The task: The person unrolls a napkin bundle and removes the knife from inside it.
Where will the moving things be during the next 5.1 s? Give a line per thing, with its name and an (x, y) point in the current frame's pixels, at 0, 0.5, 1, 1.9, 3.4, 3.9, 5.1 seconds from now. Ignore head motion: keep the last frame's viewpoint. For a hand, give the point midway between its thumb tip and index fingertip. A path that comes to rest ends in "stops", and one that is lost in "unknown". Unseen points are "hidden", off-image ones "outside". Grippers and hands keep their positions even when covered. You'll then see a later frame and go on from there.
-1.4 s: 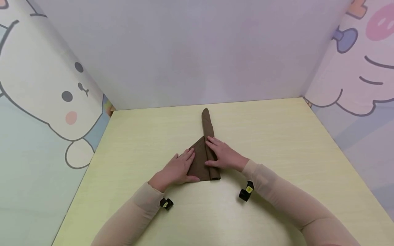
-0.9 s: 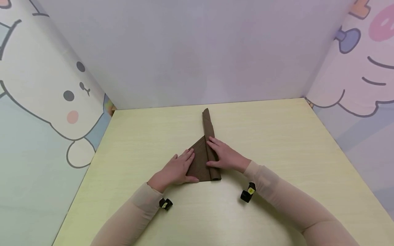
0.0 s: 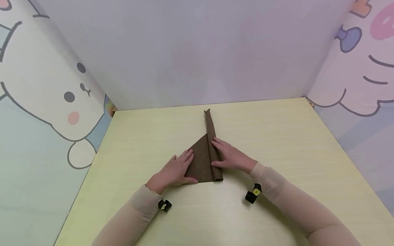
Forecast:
right hand: (212, 153) (215, 153) (217, 153) (222, 153) (209, 153) unknown

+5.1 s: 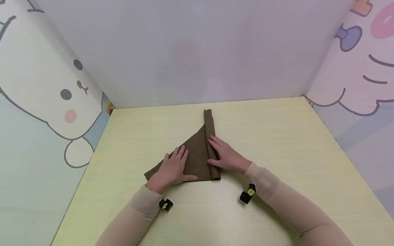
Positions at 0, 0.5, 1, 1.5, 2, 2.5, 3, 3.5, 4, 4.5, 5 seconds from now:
right hand: (209, 151) (211, 150) (214, 150) (216, 151) (217, 151) (214, 150) (206, 149) (205, 151) unknown

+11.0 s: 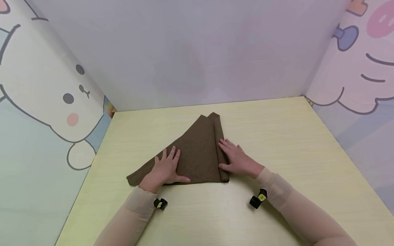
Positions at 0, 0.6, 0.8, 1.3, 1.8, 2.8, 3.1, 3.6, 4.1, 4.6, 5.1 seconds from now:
brown cloth napkin: (193, 152) (194, 151) (195, 150) (199, 148) stops

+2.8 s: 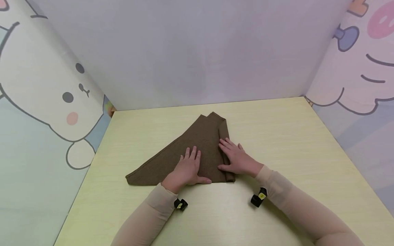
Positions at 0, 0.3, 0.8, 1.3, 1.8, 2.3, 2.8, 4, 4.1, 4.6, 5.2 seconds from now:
teal plastic knife: hidden hidden hidden (224, 126) (227, 128) (228, 128) (227, 128) (230, 129) (230, 129) (232, 128) (233, 129)
right hand: (219, 156) (221, 156) (224, 155) (229, 155) (233, 154) (235, 153) (223, 156) unknown

